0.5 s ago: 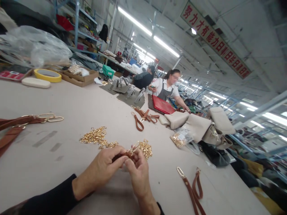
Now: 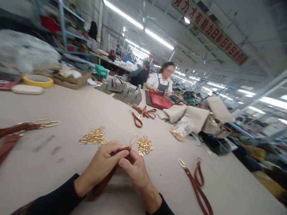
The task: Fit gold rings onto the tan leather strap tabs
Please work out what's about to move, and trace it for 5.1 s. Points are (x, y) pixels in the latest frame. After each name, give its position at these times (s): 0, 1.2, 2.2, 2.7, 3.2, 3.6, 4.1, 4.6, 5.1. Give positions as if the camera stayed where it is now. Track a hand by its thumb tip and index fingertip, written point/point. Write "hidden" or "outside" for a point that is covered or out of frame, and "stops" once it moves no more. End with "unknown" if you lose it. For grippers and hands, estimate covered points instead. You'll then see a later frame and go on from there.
tan leather loop strap with gold clasp: (110, 172) (199, 175) stops
tan leather loop strap with gold clasp: (18, 127) outside (103, 158) (106, 163) (108, 163) (112, 159) (102, 163) (106, 166) (108, 165)
left hand: (129, 152)/(131, 154) (50, 117)/(54, 115) (121, 146)/(125, 143) (123, 152)/(127, 153) (123, 152)/(128, 154) (124, 151)/(129, 153) (119, 140)/(118, 148) (125, 149)/(122, 153) (124, 150)/(124, 154)
right hand: (121, 160)/(119, 150) (126, 148)/(122, 147) (129, 143)/(130, 143) (123, 148)/(124, 149) (124, 151)/(127, 151) (124, 149)/(129, 149) (148, 153)/(146, 150) (147, 154)/(142, 153) (129, 152)/(128, 153)

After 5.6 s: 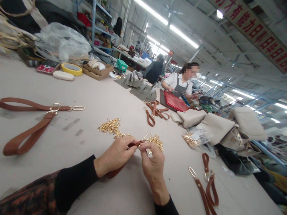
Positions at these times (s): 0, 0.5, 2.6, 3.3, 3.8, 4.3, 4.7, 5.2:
tan leather loop strap with gold clasp: (124, 159) (121, 160) (205, 164) stops
tan leather loop strap with gold clasp: (30, 135) (30, 135) hidden (102, 131) (105, 135) (107, 143) (109, 147) (113, 149)
right hand: (143, 147)/(141, 149) (142, 144)/(146, 138) (118, 140)/(116, 141) (119, 141)/(117, 143) (130, 133)/(128, 137) (127, 136)/(127, 136) (128, 136)/(130, 138) (135, 137)/(138, 135)

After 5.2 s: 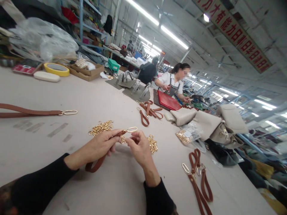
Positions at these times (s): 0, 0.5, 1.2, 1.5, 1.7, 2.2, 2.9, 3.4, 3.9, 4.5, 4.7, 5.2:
tan leather loop strap with gold clasp: (103, 154) (104, 154) (116, 144) (117, 145) (118, 146) (121, 147) (121, 146) (124, 148) (128, 148) (201, 153) hidden hidden
tan leather loop strap with gold clasp: (27, 112) (27, 112) (27, 112) (27, 112) (27, 112) (27, 112) (27, 112) (27, 112) (27, 112) (15, 112) (17, 116) (54, 105)
left hand: (121, 137)/(125, 132) (124, 139)/(126, 138) (125, 144)/(126, 147) (125, 145)/(127, 148) (125, 146)/(128, 149) (126, 146)/(130, 149) (131, 148)/(131, 150) (130, 149)/(130, 151) (128, 149)/(135, 140) (48, 115)/(48, 115) (52, 113)/(50, 114) (72, 108)/(72, 105)
right hand: (128, 139)/(132, 137) (146, 153)/(144, 151) (133, 150)/(132, 151) (131, 148)/(128, 150) (133, 148)/(129, 151) (131, 147)/(135, 145) (133, 147)/(139, 144) (128, 150)/(122, 148) (131, 148)/(127, 145) (208, 162)/(201, 156) (170, 145)/(170, 143) (70, 180)/(67, 180)

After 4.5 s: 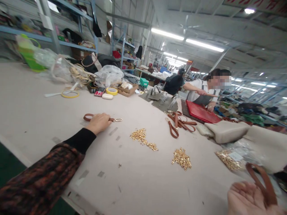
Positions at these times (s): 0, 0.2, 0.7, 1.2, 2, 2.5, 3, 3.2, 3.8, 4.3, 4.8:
tan leather loop strap with gold clasp: (99, 118) (99, 120) (118, 115) (146, 129) (146, 143) (144, 147) (152, 150) (149, 152) (150, 152) (151, 152) (157, 145)
left hand: (110, 120)/(109, 121) (111, 120)/(110, 120) (124, 117)/(123, 115) (154, 125)/(152, 121) (158, 142)/(162, 143) (157, 144)/(160, 146) (161, 147)/(164, 148) (159, 144)/(162, 145) (163, 149)/(161, 151) stops
right hand: (282, 203)/(264, 189) (208, 161)/(208, 160) (122, 168)/(121, 168) (129, 158)/(128, 161) (158, 140)/(158, 140) (157, 141)/(157, 142) (159, 144)/(163, 145) (170, 147)/(172, 146) (189, 171)/(186, 165) (189, 169)/(184, 164) (167, 155)/(165, 152)

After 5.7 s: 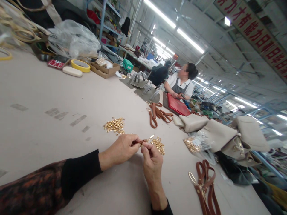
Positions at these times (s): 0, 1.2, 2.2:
tan leather loop strap with gold clasp: (135, 143) (139, 149) (188, 189)
left hand: (140, 145)/(142, 148) (144, 151)/(146, 153) (140, 149)/(141, 142)
right hand: (144, 147)/(142, 145) (142, 151)/(139, 146) (195, 169)/(194, 178)

